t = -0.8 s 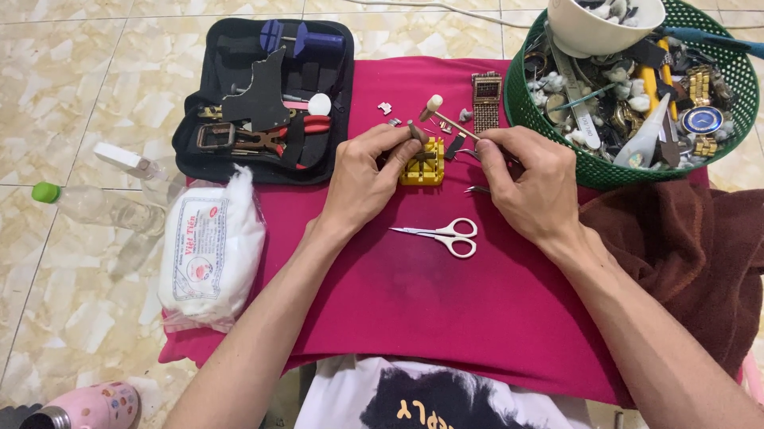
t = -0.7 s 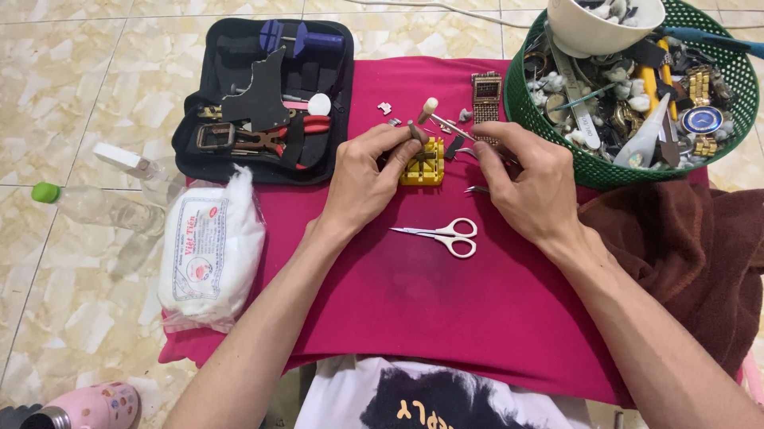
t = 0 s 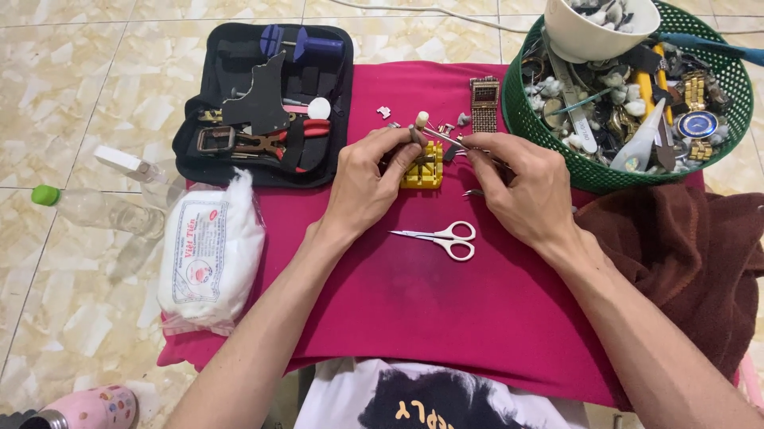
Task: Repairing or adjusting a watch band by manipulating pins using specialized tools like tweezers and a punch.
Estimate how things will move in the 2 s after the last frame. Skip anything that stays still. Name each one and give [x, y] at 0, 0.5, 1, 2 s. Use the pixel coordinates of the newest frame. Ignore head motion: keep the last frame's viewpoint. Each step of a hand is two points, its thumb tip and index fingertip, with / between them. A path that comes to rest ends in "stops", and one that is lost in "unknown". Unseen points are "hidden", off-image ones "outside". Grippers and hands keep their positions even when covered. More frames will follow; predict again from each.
grey metal pin punch: [418, 136] [416, 137] [416, 137] [392, 117]
left hand: [418, 145]/[426, 141] [418, 146]/[426, 142] [415, 144]/[423, 144] [396, 129]/[395, 115]

